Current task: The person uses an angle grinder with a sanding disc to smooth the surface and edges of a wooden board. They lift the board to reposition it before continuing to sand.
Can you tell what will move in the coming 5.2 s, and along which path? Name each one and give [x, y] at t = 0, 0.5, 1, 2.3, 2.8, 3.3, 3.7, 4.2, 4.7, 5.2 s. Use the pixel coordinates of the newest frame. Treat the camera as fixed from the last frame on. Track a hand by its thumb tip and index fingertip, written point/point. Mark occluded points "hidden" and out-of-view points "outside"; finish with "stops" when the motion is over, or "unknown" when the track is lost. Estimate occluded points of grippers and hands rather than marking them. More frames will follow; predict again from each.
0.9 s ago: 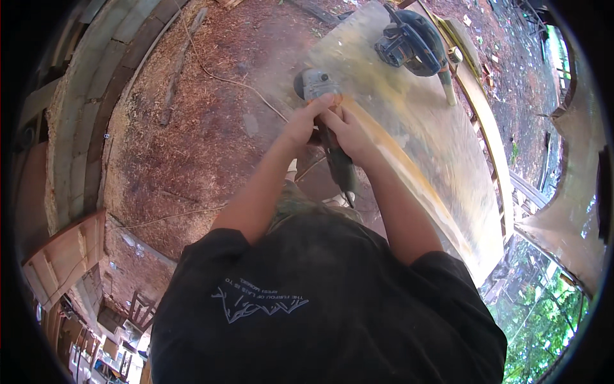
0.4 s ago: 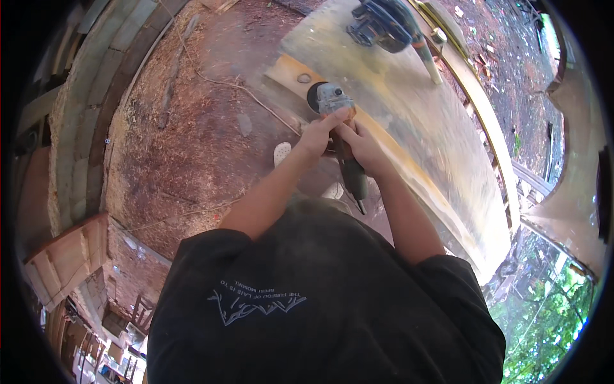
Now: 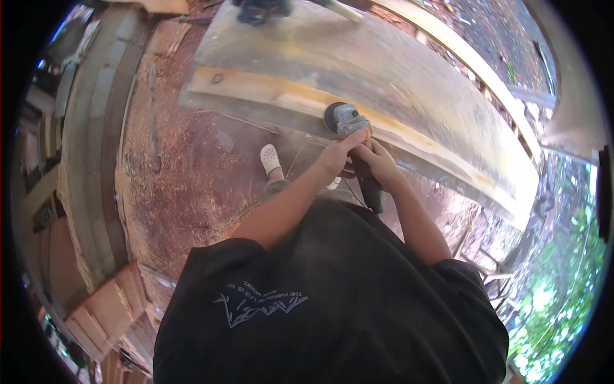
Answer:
angle grinder with sanding disc: [357, 146] [415, 178] [330, 133] [271, 99] [377, 141] [402, 164] [333, 123] [256, 95] [232, 89] [281, 104]
left hand: [359, 130]/[362, 144] [431, 167]/[418, 172] [339, 123]/[338, 133] [272, 80]/[283, 91] [390, 130]/[388, 140] [416, 155]/[410, 161] [338, 107]/[341, 120] [244, 75]/[261, 82] [218, 66]/[238, 74] [279, 91]/[288, 104]
right hand: [355, 143]/[355, 150] [424, 173]/[411, 173] [332, 131]/[325, 133] [269, 92]/[268, 97] [379, 140]/[371, 140] [404, 160]/[396, 159] [325, 118]/[331, 115] [245, 92]/[262, 88] [226, 85]/[246, 80] [270, 103]/[281, 95]

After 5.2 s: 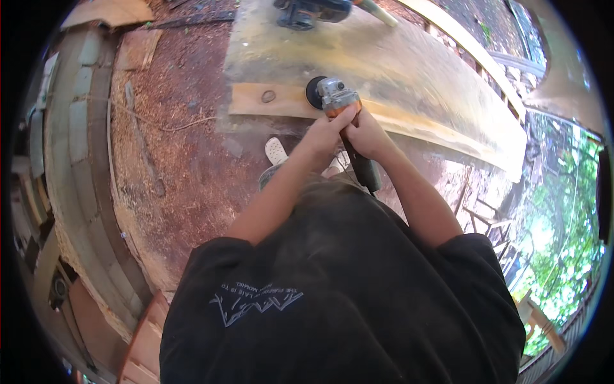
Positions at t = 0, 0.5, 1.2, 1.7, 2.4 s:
angle grinder with sanding disc: [346, 122] [417, 145] [468, 166] [443, 158] [332, 132]
left hand: [349, 111]/[349, 120] [309, 71]/[290, 73] [301, 71]/[279, 73] [317, 76]/[306, 78] [332, 111]/[335, 130]
right hand: [337, 122]/[338, 109] [410, 138]/[411, 132] [466, 156]/[463, 156] [442, 152]/[440, 152] [324, 129]/[332, 125]

